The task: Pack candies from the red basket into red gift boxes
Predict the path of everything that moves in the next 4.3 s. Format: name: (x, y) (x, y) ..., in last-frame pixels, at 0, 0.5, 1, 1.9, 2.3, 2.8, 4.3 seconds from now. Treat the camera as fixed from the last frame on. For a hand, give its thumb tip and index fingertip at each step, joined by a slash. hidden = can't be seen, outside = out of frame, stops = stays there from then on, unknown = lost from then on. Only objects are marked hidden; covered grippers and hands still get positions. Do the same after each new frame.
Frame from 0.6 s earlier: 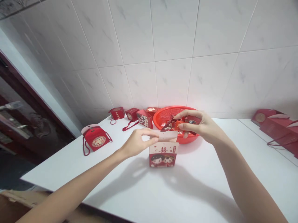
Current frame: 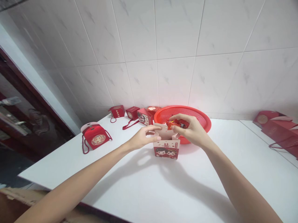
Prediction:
left hand: (162, 138)/(163, 129) (162, 138)/(163, 131) (162, 137)/(162, 131) (162, 138)/(163, 130) (161, 140)/(161, 126) (158, 138)/(160, 133) (154, 137)/(156, 136)
right hand: (172, 127)/(168, 122) (168, 126)/(167, 126) (171, 118)/(176, 119) (164, 122)/(160, 119) (175, 115)/(174, 114) (171, 131)/(168, 133) (175, 136)/(174, 141)

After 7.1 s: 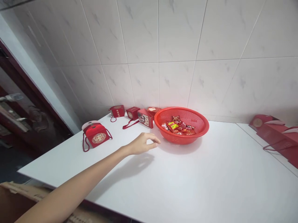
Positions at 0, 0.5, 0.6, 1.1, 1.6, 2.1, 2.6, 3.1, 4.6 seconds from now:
red gift box with round gold emblem and cord handle: (96, 134) (96, 134) (96, 134) (104, 134) (142, 141) (162, 157) (165, 158) (166, 156) (169, 157)
left hand: (158, 145)/(160, 146) (109, 113)/(112, 112) (92, 115)/(95, 114) (104, 124)/(100, 126) (130, 134)/(138, 130) (148, 150)/(162, 141) (158, 156)/(165, 139) (163, 161)/(165, 138) (176, 138)/(182, 135)

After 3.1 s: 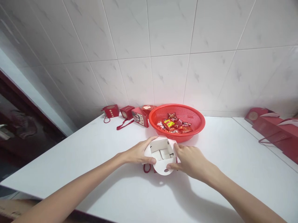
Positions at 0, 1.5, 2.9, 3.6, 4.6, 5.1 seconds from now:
left hand: (158, 163)/(160, 137) (173, 136)/(179, 132) (180, 121)/(180, 122) (172, 139)/(176, 133) (169, 132)/(174, 128) (173, 130)/(176, 126)
right hand: (169, 166)/(176, 155) (182, 115)/(182, 116) (182, 121)/(181, 120) (184, 120)/(183, 121) (183, 124)/(183, 125) (182, 124)/(182, 125)

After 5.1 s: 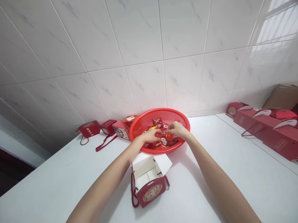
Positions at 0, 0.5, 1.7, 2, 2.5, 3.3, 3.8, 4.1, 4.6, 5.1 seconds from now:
handful of red wrapped candies: (169, 130) (169, 130) (171, 124) (170, 126) (166, 127) (170, 125) stops
left hand: (160, 141)/(163, 135) (158, 149)/(165, 142) (159, 148)/(166, 142) (160, 145)/(164, 141) (166, 133)/(165, 128) (152, 135)/(152, 137) (159, 152)/(158, 144) (158, 150)/(164, 144) (161, 139)/(166, 133) (163, 134)/(163, 120)
right hand: (168, 132)/(168, 134) (167, 133)/(167, 134) (171, 129)/(170, 121) (169, 130)/(167, 124) (165, 133)/(161, 128) (167, 125)/(167, 124) (165, 126)/(167, 123) (167, 128)/(166, 121) stops

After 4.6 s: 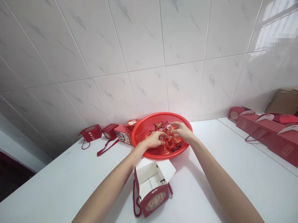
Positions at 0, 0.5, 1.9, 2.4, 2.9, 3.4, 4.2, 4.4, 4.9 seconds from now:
handful of red wrapped candies: (172, 128) (172, 128) (171, 129) (174, 127) (173, 127) (174, 121) (145, 164) (142, 202) (142, 202)
left hand: (163, 144)/(168, 138) (165, 138)/(165, 124) (168, 133)/(160, 117) (158, 144)/(168, 140) (161, 154)/(164, 151) (166, 134)/(157, 135) (136, 186)/(140, 164) (135, 185)/(141, 165) (136, 188)/(141, 170)
right hand: (170, 133)/(168, 124) (170, 131)/(169, 124) (167, 129)/(170, 128) (170, 125)/(172, 124) (169, 124)/(172, 123) (170, 119)/(173, 119) (147, 160)/(144, 163) (146, 162)/(144, 167) (166, 181)/(173, 173)

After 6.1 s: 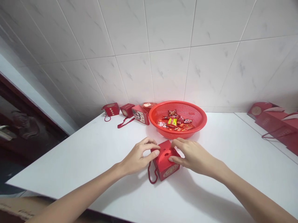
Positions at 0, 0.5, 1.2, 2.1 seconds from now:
left hand: (159, 151)/(162, 151) (162, 159)/(161, 150) (160, 160)/(161, 148) (158, 187)/(171, 147)

